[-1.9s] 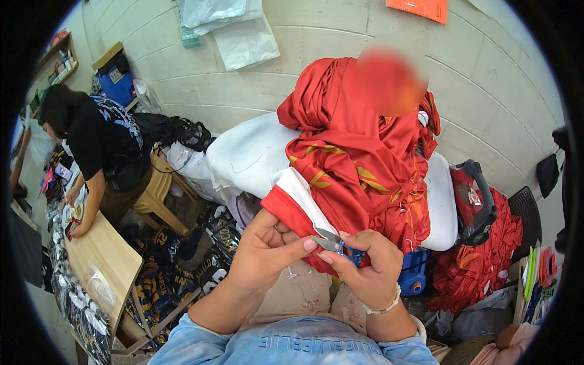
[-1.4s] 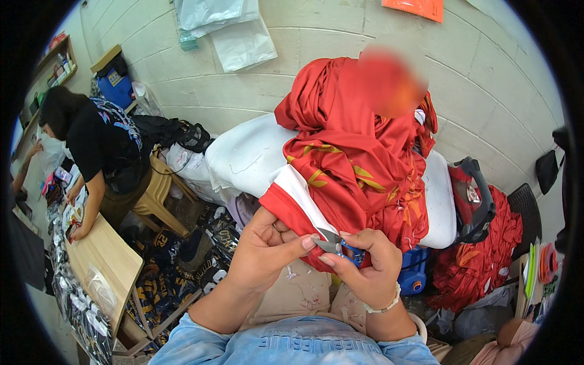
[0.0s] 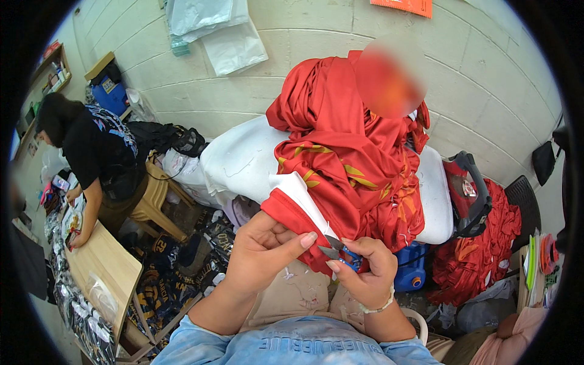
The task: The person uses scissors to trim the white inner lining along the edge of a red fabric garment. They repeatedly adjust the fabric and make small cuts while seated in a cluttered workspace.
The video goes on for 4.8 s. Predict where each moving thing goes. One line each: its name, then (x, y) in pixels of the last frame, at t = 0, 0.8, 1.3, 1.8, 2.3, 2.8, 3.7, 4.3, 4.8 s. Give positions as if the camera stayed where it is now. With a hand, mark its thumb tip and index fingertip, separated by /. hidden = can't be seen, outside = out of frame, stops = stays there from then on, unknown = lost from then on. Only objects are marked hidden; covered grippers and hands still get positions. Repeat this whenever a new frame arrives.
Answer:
blue-handled thread snips: (343, 255) (340, 250) (343, 255) (341, 253) (338, 246) (342, 253) (340, 244) (340, 239) (341, 250)
left hand: (308, 237)/(308, 205) (313, 244)/(313, 214) (310, 233)/(309, 207) (306, 231)/(306, 206) (312, 239)/(313, 212) (313, 233)/(313, 208) (311, 231)/(309, 200) (311, 234)/(310, 206) (302, 221)/(299, 197)
right hand: (329, 264)/(347, 245) (326, 257)/(345, 243) (326, 262)/(337, 247) (327, 262)/(345, 245) (324, 256)/(345, 242) (328, 258)/(340, 247) (326, 255)/(343, 236) (326, 250)/(343, 234) (325, 256)/(335, 242)

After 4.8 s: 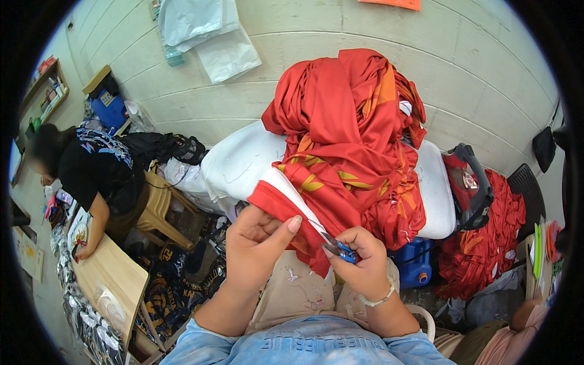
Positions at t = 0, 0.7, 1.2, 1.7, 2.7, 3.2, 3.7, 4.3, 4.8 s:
left hand: (297, 223)/(293, 200) (306, 233)/(306, 207) (308, 236)/(306, 209) (300, 223)/(297, 202) (308, 233)/(306, 206) (312, 239)/(310, 214) (301, 225)/(295, 200) (307, 230)/(301, 204) (310, 236)/(306, 206)

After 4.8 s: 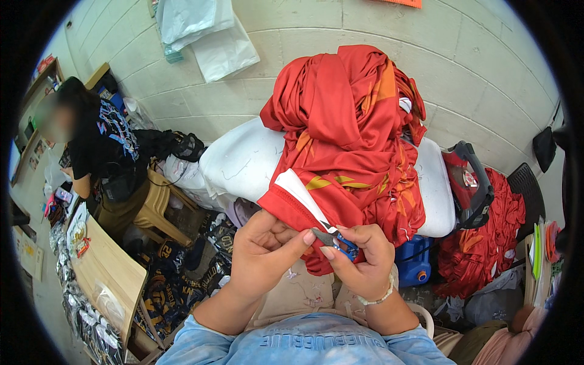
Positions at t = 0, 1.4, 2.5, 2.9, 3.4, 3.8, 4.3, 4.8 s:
blue-handled thread snips: (338, 241) (338, 243) (346, 251) (344, 245) (337, 239) (338, 238) (340, 248) (340, 242)
left hand: (309, 233)/(304, 202) (306, 231)/(302, 203) (296, 218)/(290, 193) (301, 224)/(295, 195) (307, 227)/(303, 200) (307, 232)/(305, 203) (307, 228)/(303, 204) (299, 224)/(296, 199)

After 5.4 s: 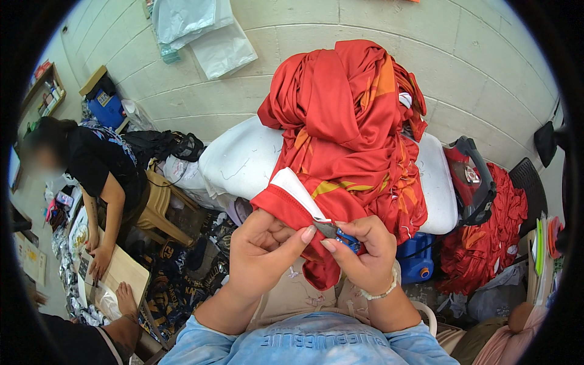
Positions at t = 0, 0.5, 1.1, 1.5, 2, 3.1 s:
blue-handled thread snips: (339, 235) (340, 236) (339, 248) (337, 241) (337, 237) (334, 235)
left hand: (306, 234)/(303, 208) (309, 235)/(309, 221) (297, 229)/(290, 201) (302, 230)/(297, 203) (306, 232)/(298, 213) (289, 219)/(280, 190)
right hand: (323, 246)/(341, 229) (326, 246)/(341, 230) (322, 261)/(339, 238) (324, 253)/(340, 230) (323, 250)/(337, 229) (319, 247)/(336, 224)

